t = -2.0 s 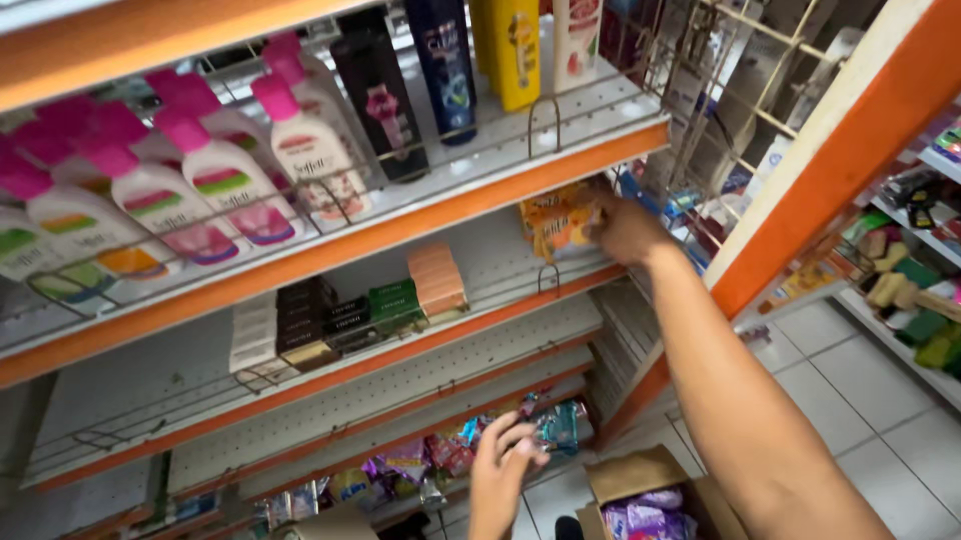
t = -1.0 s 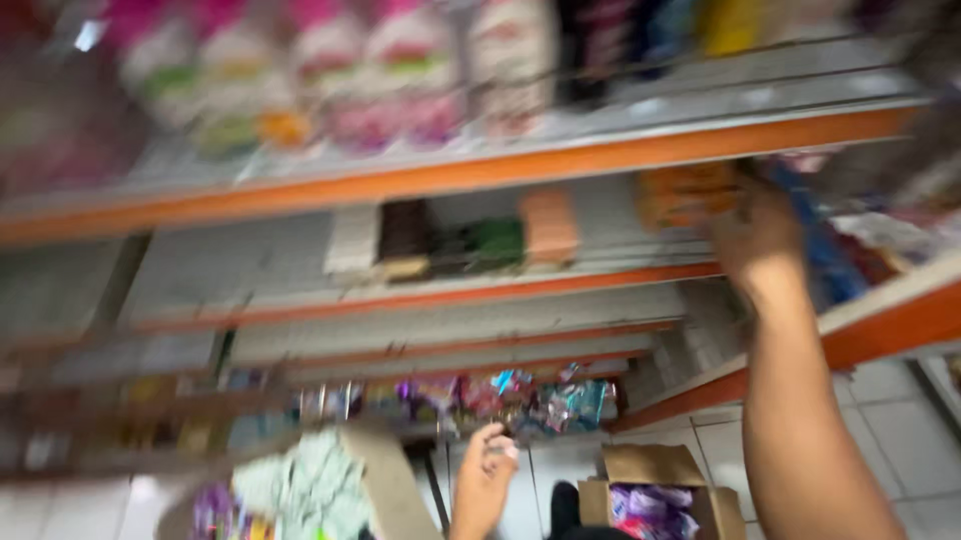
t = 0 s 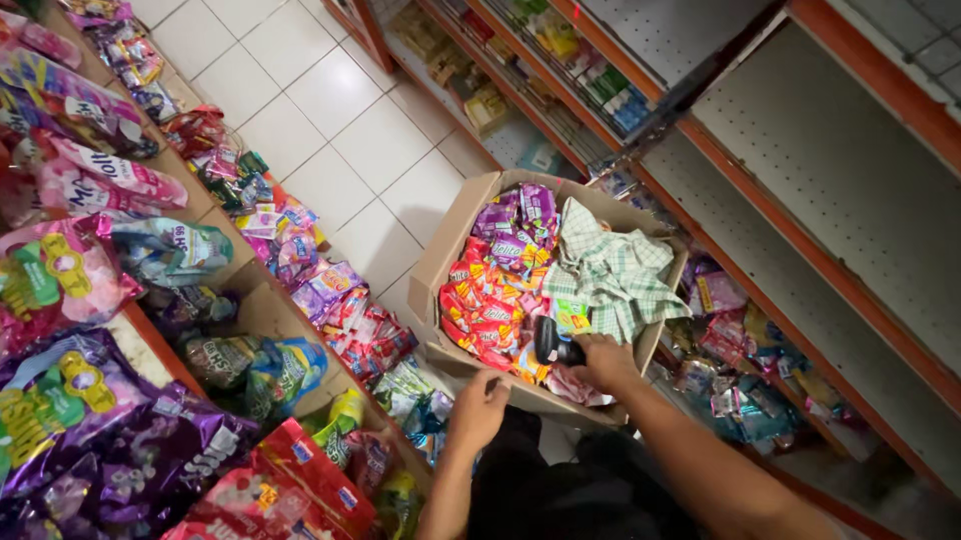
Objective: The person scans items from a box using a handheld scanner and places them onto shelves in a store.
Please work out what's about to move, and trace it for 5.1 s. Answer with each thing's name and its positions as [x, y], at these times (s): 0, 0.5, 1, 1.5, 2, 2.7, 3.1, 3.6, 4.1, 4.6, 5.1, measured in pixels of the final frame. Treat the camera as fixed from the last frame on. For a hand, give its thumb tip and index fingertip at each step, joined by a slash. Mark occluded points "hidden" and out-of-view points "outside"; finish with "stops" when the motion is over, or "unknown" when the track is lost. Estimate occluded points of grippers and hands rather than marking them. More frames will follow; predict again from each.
orange Jelita soap packet: [530, 364] [539, 354] [496, 331] [473, 354] [511, 338] [588, 305] [563, 315] [552, 368] [584, 405] [597, 431] [540, 361]
green and white checked cloth: [613, 273] [613, 273] [613, 273] [583, 255] [566, 333] [601, 273] [570, 331] [558, 410] [630, 464] [623, 449] [581, 437]
black handheld barcode scanner: [554, 347] [609, 365] [603, 338] [598, 356] stops
left hand: [506, 382]/[501, 374] [546, 366]/[526, 350] [504, 350]/[493, 337] [458, 342]/[475, 338] [513, 324]/[533, 312] [581, 308]/[601, 294] [567, 329]/[595, 308] [527, 337]/[528, 325] [557, 382]/[578, 357] [576, 428]/[589, 374] [523, 344]/[537, 340]
right hand: [573, 374]/[575, 340] [613, 405]/[616, 404] [589, 380]/[609, 370] [604, 280]/[626, 258] [589, 354]/[581, 349] [626, 264]/[611, 241] [604, 303]/[595, 281] [582, 348]/[552, 347] [600, 359]/[579, 393] [589, 400]/[588, 369] [559, 353]/[552, 364]

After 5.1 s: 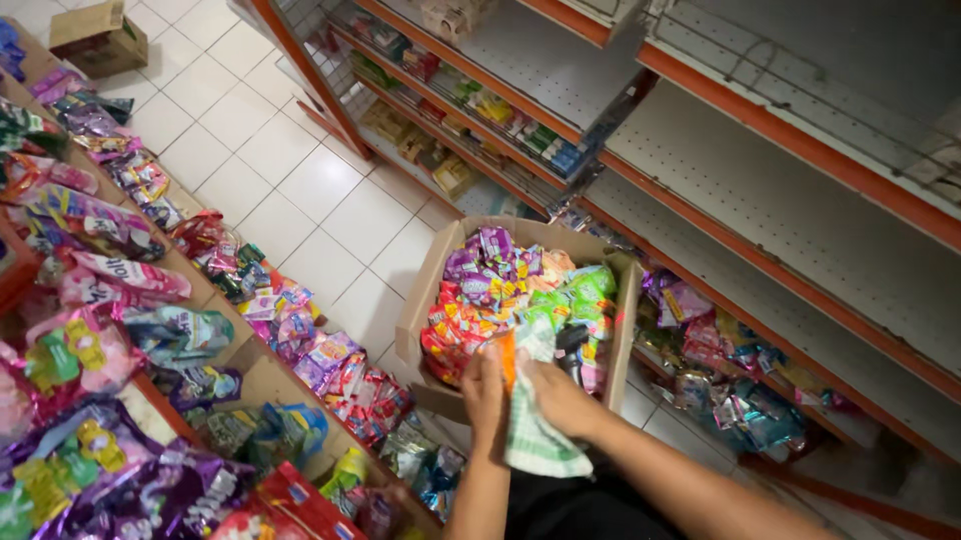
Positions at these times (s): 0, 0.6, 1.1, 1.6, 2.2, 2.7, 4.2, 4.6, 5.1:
orange Jelita soap packet: [506, 360] [430, 320] [475, 298] [480, 306] [488, 319] [471, 305] outside outside outside
green and white checked cloth: [538, 408] [533, 246] [524, 262] stops
black handheld barcode scanner: [571, 347] [571, 347] [587, 327] [595, 344] [570, 328] [558, 313] hidden hidden hidden
left hand: [489, 347]/[504, 344] [414, 293]/[423, 284] [447, 281]/[469, 276] [459, 265]/[515, 268] [494, 299]/[501, 303] [450, 278]/[479, 270] [934, 436]/[912, 430] outside outside
right hand: [523, 352]/[521, 366] [561, 270]/[571, 249] [568, 358]/[621, 318] [584, 362]/[587, 356] [581, 371]/[566, 326] [566, 352]/[570, 335] outside outside outside

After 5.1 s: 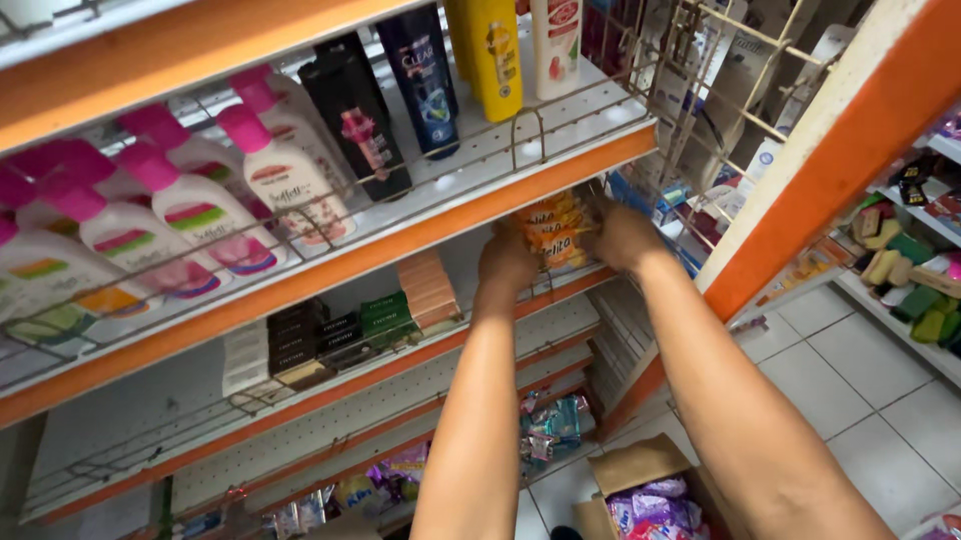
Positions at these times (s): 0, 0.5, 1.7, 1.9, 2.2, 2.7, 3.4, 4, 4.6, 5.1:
left hand: [543, 257]/[512, 226] [563, 257]/[530, 220] outside outside outside outside outside outside outside outside
right hand: [581, 243]/[588, 210] [580, 231]/[583, 196] outside outside outside outside outside outside outside outside

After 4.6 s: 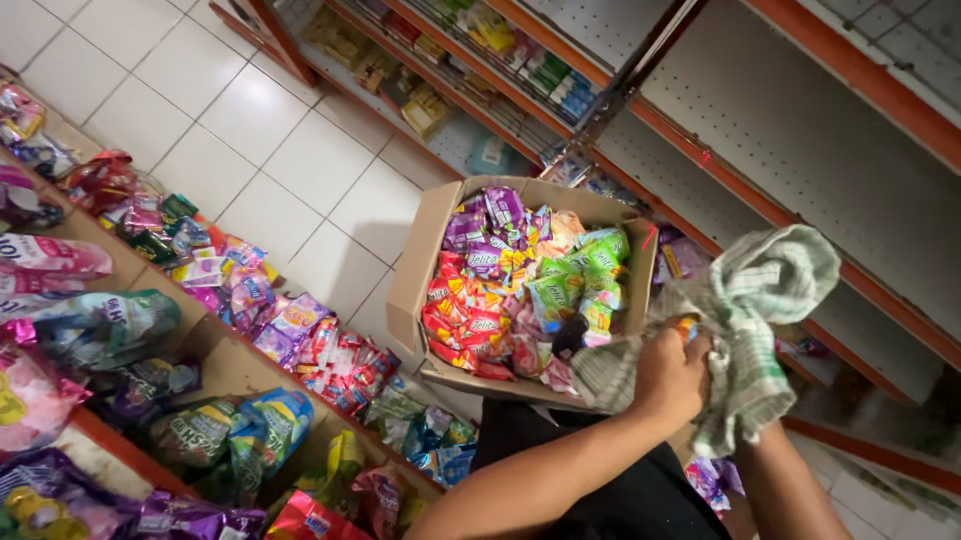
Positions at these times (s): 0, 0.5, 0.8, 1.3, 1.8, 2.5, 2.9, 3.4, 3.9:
orange Jelita soap packet: [686, 327] [740, 367] [703, 357] [613, 314] [519, 324] [453, 305] [473, 305] [531, 310] [494, 308]
green and white checked cloth: [746, 330] [768, 359] [737, 375] [668, 354] [582, 343] [571, 201] stops
black handheld barcode scanner: [569, 336] [569, 336] [569, 336] [569, 336] [569, 336] [569, 336] [594, 319] [730, 366] [620, 304]
left hand: [715, 333]/[703, 333] [724, 336]/[694, 302] [700, 340]/[686, 316] [634, 313]/[598, 314] [531, 328]/[531, 318] [416, 300]/[423, 275] [425, 272]/[482, 253] [507, 233]/[570, 250] [476, 243]/[516, 255]
right hand: [718, 339]/[707, 300] [721, 351]/[707, 313] [689, 342]/[676, 309] [629, 342]/[619, 313] [557, 350]/[551, 322] [556, 266]/[577, 263] [573, 347]/[582, 325] [660, 395]/[640, 348] [592, 340]/[593, 333]

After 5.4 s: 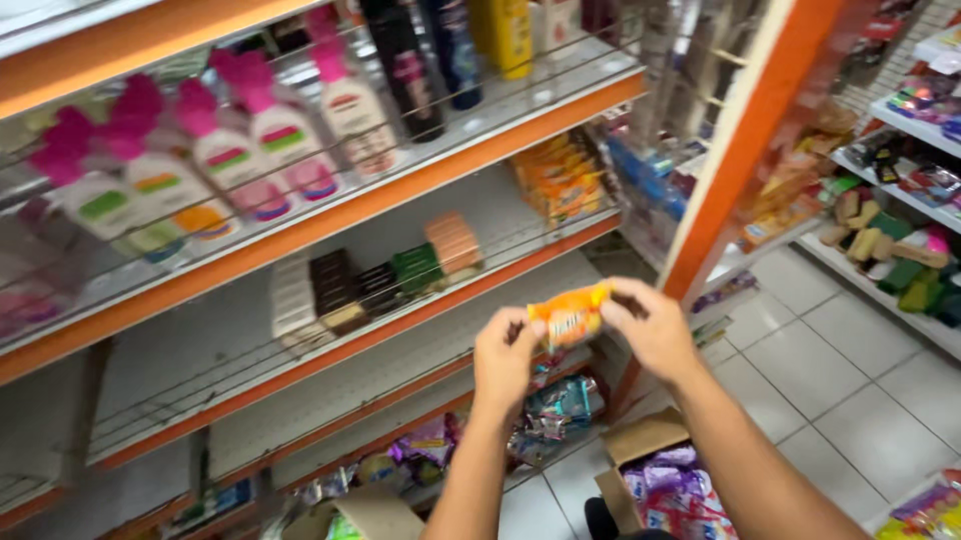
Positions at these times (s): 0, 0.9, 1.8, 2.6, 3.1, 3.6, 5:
orange Jelita soap packet: [569, 318] [574, 226] [569, 232] hidden hidden hidden hidden
left hand: [537, 329]/[536, 329] [567, 225]/[549, 214] [537, 180]/[548, 185] [479, 539]/outside outside outside outside
right hand: [605, 313]/[602, 295] [591, 214]/[600, 191] [579, 217]/[596, 165] [550, 464]/[541, 456] outside outside outside

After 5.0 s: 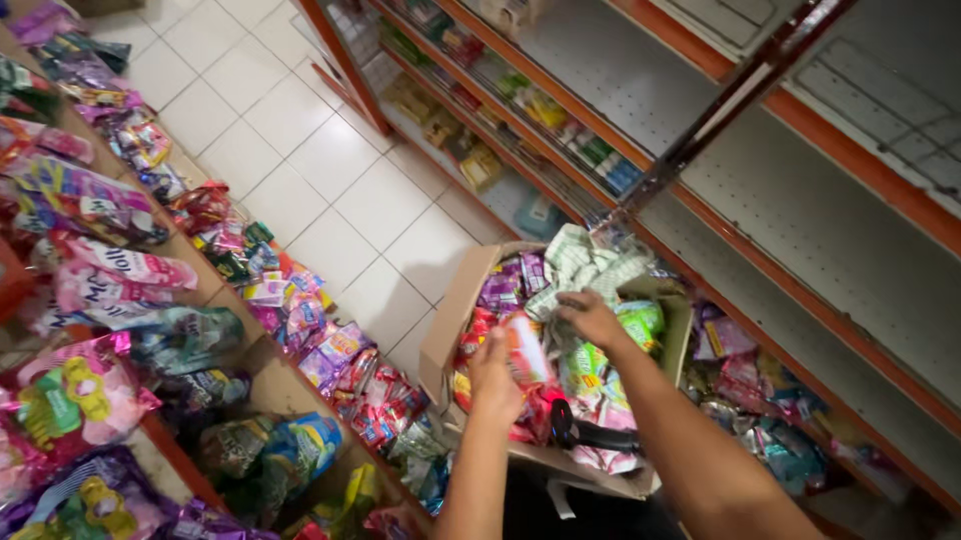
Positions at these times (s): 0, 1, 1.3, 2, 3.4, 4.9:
red soap packet: [524, 349] [672, 404] [667, 425] [668, 451] [436, 403] [509, 302]
green and white checked cloth: [586, 273] [691, 342] [798, 438] [815, 513] [607, 360] [613, 313]
black handheld barcode scanner: [586, 430] [586, 430] [586, 430] [586, 430] [586, 430] [593, 376]
left hand: [497, 340]/[513, 334] [678, 399]/[696, 385] [663, 378]/[705, 370] [652, 427]/[666, 416] [418, 404]/[426, 382] [486, 300]/[509, 282]
right hand: [564, 320]/[570, 311] [720, 332]/[703, 323] [772, 457]/[757, 404] [826, 489]/[789, 457] [655, 306]/[653, 307] [583, 421]/[591, 393]

